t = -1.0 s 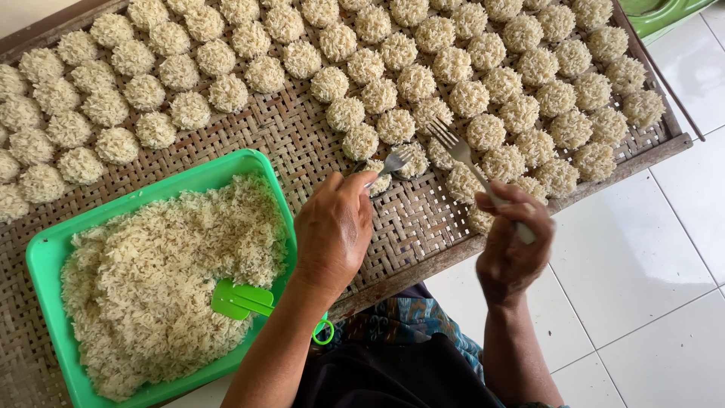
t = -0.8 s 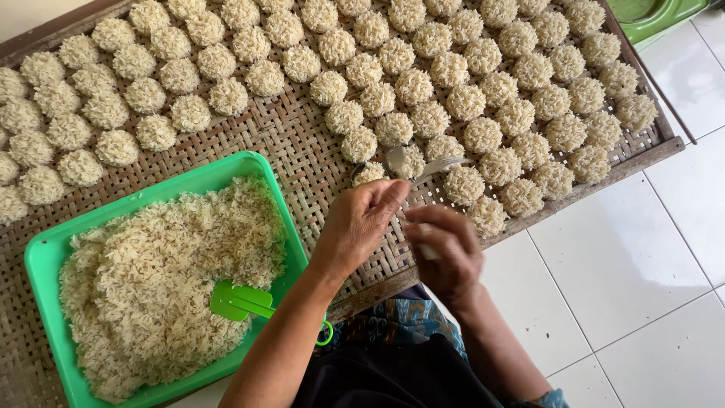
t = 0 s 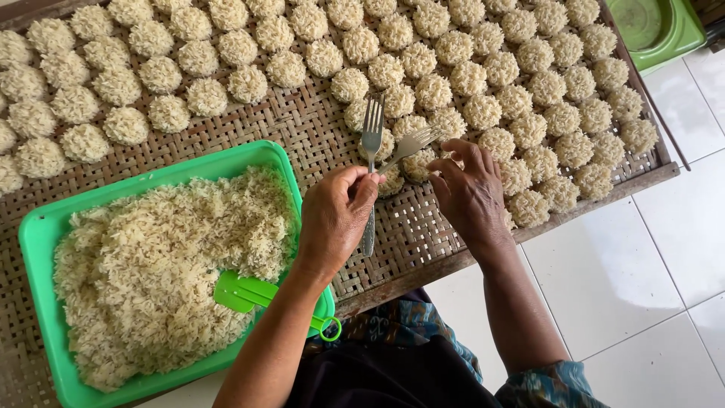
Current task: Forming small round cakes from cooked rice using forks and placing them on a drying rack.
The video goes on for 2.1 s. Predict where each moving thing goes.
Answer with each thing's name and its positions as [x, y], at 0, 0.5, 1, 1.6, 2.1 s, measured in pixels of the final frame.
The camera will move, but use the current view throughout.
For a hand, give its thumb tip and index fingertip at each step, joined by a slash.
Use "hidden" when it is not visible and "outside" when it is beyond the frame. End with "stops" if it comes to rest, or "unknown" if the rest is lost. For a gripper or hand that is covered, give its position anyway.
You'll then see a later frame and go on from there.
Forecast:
metal fork: [385, 167] [387, 166] [388, 169] [395, 178] [392, 180]
left hand: [371, 178]/[376, 182] [371, 181]/[376, 183] [373, 183]/[378, 184] [375, 194]/[378, 195] [376, 196]/[375, 198]
right hand: [432, 174]/[434, 168] [437, 172]/[438, 169] [450, 173]/[444, 174] [462, 300]/[453, 276] [464, 302]/[463, 278]

